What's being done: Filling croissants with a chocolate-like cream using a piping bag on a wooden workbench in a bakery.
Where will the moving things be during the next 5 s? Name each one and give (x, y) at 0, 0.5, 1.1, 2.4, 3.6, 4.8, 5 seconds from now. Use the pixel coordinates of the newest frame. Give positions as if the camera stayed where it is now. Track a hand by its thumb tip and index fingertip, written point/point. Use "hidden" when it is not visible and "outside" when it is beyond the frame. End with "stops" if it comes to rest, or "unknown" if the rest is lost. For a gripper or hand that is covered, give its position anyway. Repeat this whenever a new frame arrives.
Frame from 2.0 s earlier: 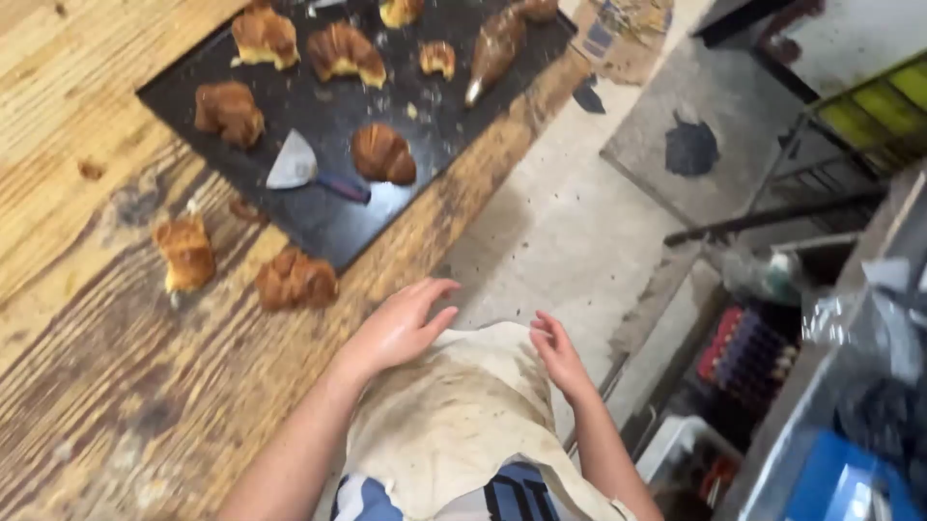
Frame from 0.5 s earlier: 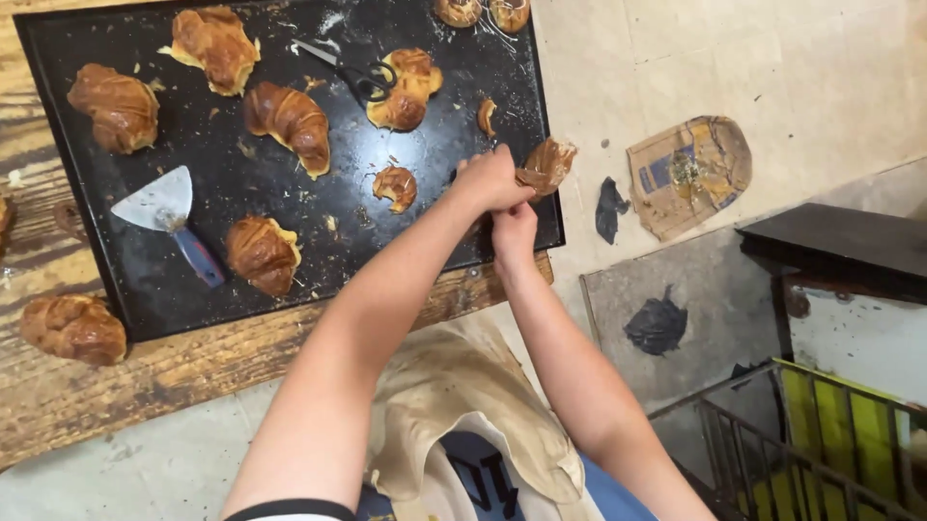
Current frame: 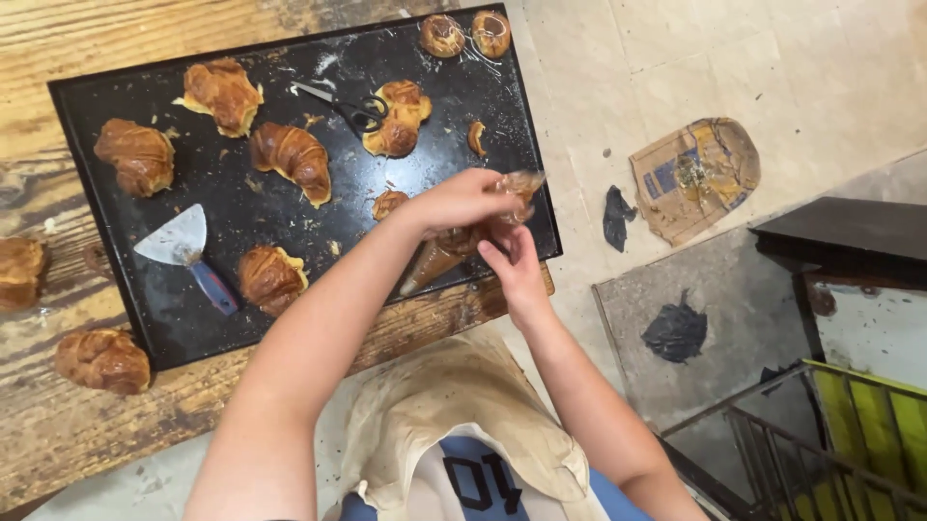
piping bag of brown cream: (466, 234) (534, 185) (389, 265) (399, 248) (283, 175) (274, 167) (273, 167)
left hand: (531, 212)/(524, 211) (569, 180)/(575, 160) (614, 275)/(609, 249) (351, 300)/(355, 278) (278, 324)/(268, 297) stops
right hand: (477, 244)/(494, 223) (459, 188)/(458, 188) (436, 188)/(422, 231) (492, 198)/(474, 222) (355, 195)/(345, 224) stops

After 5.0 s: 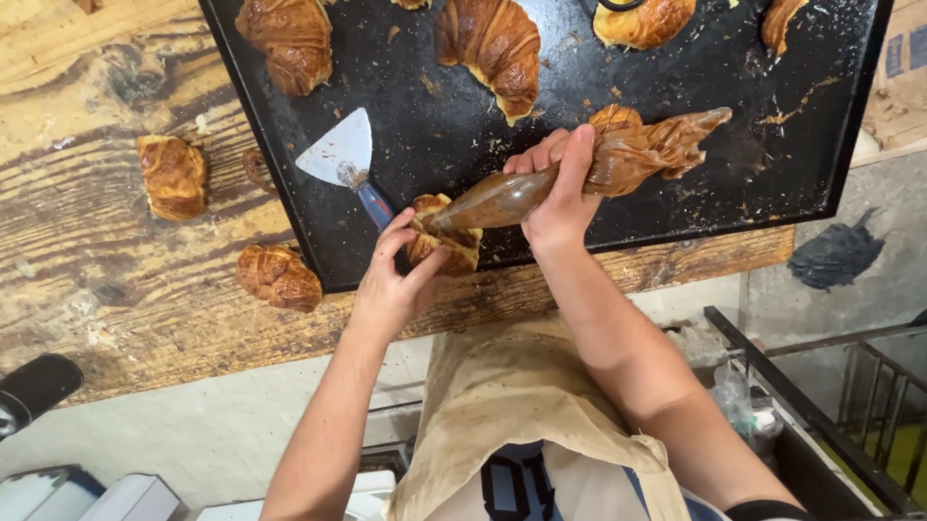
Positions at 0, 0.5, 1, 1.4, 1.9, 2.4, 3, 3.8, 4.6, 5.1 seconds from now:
piping bag of brown cream: (572, 169) (583, 181) (596, 183) (592, 168) (589, 178) (591, 175) (599, 173) (648, 210) (740, 263) outside
left hand: (448, 266)/(448, 247) (451, 266)/(445, 243) (456, 266)/(444, 239) (455, 265)/(442, 237) (455, 265)/(445, 240) (454, 266)/(443, 242) (456, 265)/(440, 240) (461, 259)/(443, 227) (683, 361)/(670, 258) outside
right hand: (592, 134)/(561, 164) (606, 145)/(573, 174) (618, 145)/(586, 178) (602, 141)/(553, 158) (582, 152)/(554, 178) (592, 145)/(561, 172) (619, 138)/(579, 170) (675, 170)/(631, 205) (831, 216)/(763, 236) outside

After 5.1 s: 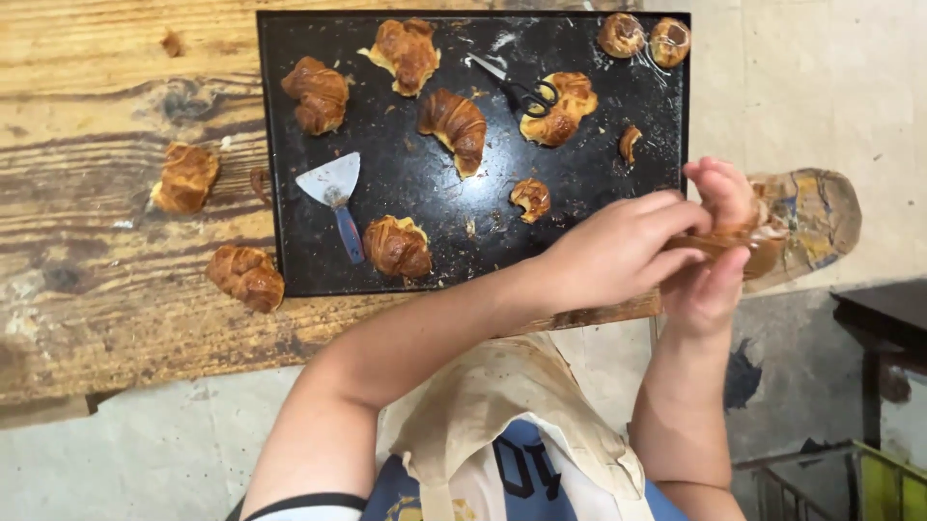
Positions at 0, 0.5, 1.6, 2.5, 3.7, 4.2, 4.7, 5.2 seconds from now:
piping bag of brown cream: (717, 239) (722, 236) (675, 303) (792, 296) (755, 265) (716, 237) (699, 228) (687, 234)
dark curled croissant: (316, 95) (316, 95) (315, 109) (337, 112) (351, 120) (545, 247) (550, 256) (547, 259)
small round pastry piece: (530, 200) (530, 200) (530, 200) (542, 194) (623, 175) stops
left hand: (699, 257)/(705, 235) (733, 252)/(740, 239) (279, 128)/(332, 83) (527, 185)/(528, 184) (361, 161)/(353, 95) (544, 283)/(549, 226) (555, 289)/(558, 240) (554, 299)/(553, 242)
right hand: (746, 258)/(706, 176) (696, 243)/(725, 198) (740, 288)/(716, 275) (843, 276)/(811, 268) (808, 241)/(779, 237) (771, 219)/(732, 221) (739, 211)/(706, 217) (722, 221)/(692, 225)

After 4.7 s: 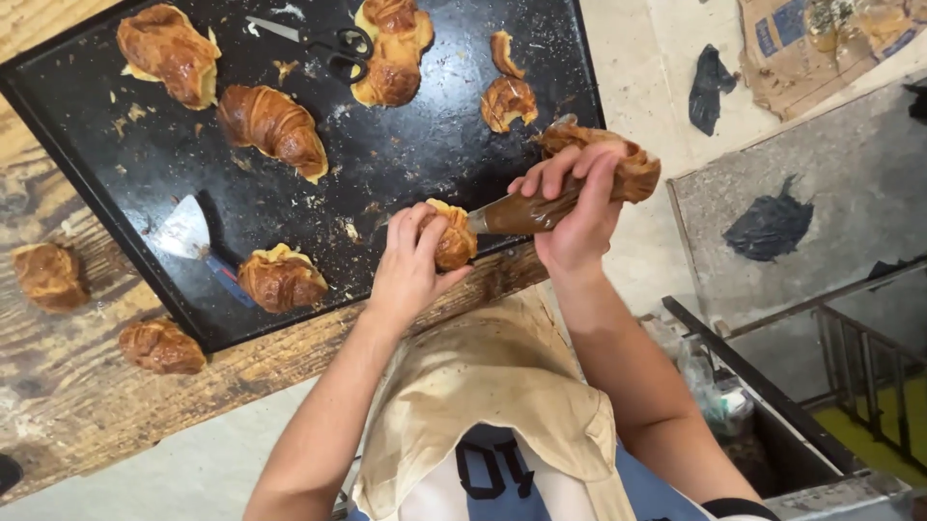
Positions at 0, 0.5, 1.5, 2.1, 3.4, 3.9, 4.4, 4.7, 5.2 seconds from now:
piping bag of brown cream: (577, 191) (570, 195) (523, 166) (491, 164) (514, 159) (530, 166) (557, 182) (580, 194) (599, 225)
dark curled croissant: (449, 236) (447, 239) (436, 238) (433, 236) (440, 245) (437, 241) (434, 244) (439, 242) (379, 242)
left hand: (468, 269)/(446, 220) (470, 278)/(442, 223) (443, 265)/(423, 224) (436, 259)/(418, 227) (440, 263)/(418, 237) (439, 260)/(414, 231) (438, 259)/(403, 210) (437, 265)/(415, 209) (373, 283)/(335, 215)
right hand: (622, 157)/(585, 170) (611, 168)/(577, 180) (561, 127)/(531, 150) (511, 123)/(490, 163) (538, 117)/(517, 155) (555, 123)/(535, 161) (588, 141)/(562, 181) (637, 144)/(605, 183) (654, 173)/(625, 219)

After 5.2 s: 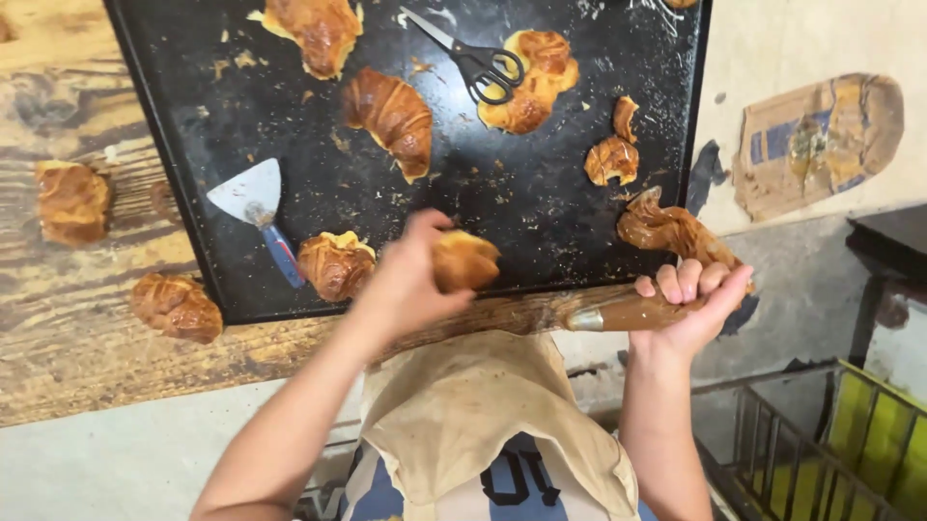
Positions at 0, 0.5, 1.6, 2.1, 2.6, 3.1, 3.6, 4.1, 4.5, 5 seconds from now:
piping bag of brown cream: (681, 300) (673, 294) (636, 223) (605, 198) (587, 176) (579, 175) (561, 184) (548, 199) (548, 205) (553, 207)
dark curled croissant: (461, 260) (268, 142) (260, 128) stops
ridged crescent croissant: (391, 119) (391, 119) (472, 248) (469, 260) (480, 256) (479, 261) (478, 257) (475, 255) (474, 251) (475, 246)
left hand: (468, 305)/(443, 229) (289, 172)/(222, 102) (458, 274)/(483, 233) (471, 292)/(468, 247) (471, 275)/(466, 239) (460, 276)/(464, 250) (448, 261)/(470, 257) (449, 266)/(473, 263) (454, 261)/(471, 260) (455, 256)/(470, 253)
right hand: (749, 270)/(706, 301) (732, 258)/(695, 286) (681, 189)/(660, 185) (622, 166)/(613, 155) (607, 153)/(586, 133) (588, 154)/(574, 144) (560, 160)/(547, 182) (536, 182)/(526, 208) (535, 182)/(527, 206) (543, 183)/(535, 207)

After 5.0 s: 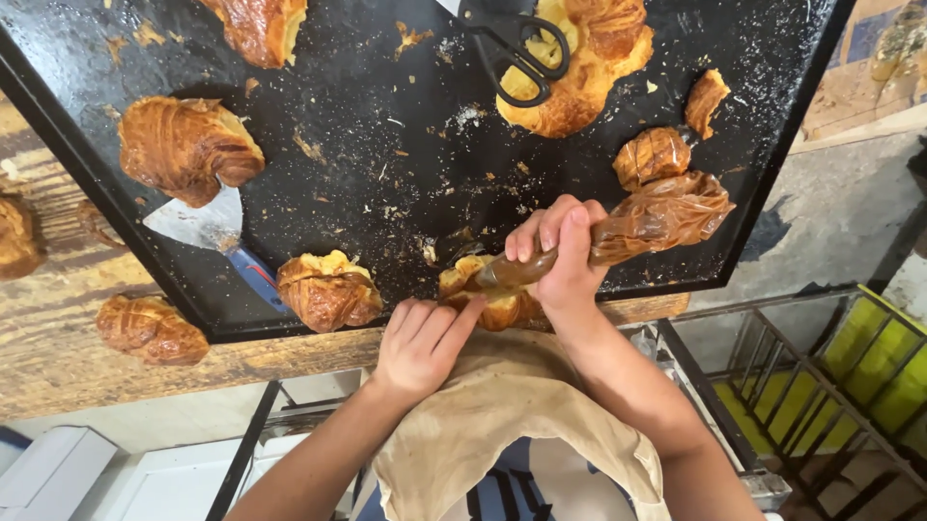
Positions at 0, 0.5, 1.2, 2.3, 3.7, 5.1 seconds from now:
piping bag of brown cream: (587, 243) (604, 243) (628, 246) (689, 351) (682, 345) (708, 376)
ridged crescent croissant: (487, 292) (492, 291) (491, 288) (494, 332) (478, 357) (478, 357)
lumpy golden croissant: (258, 28) (258, 28) (258, 28) (258, 28) outside (478, 301)
left hand: (462, 318)/(480, 304) (463, 314)/(480, 303) (469, 314)/(477, 298) (497, 325)/(504, 256) (305, 61)/outside (485, 336)/(476, 270)
right hand: (576, 210)/(563, 240) (601, 206)/(582, 238) (630, 214)/(611, 241) (755, 333)/(702, 350) (752, 329)/(701, 346) (774, 357)/(732, 371)

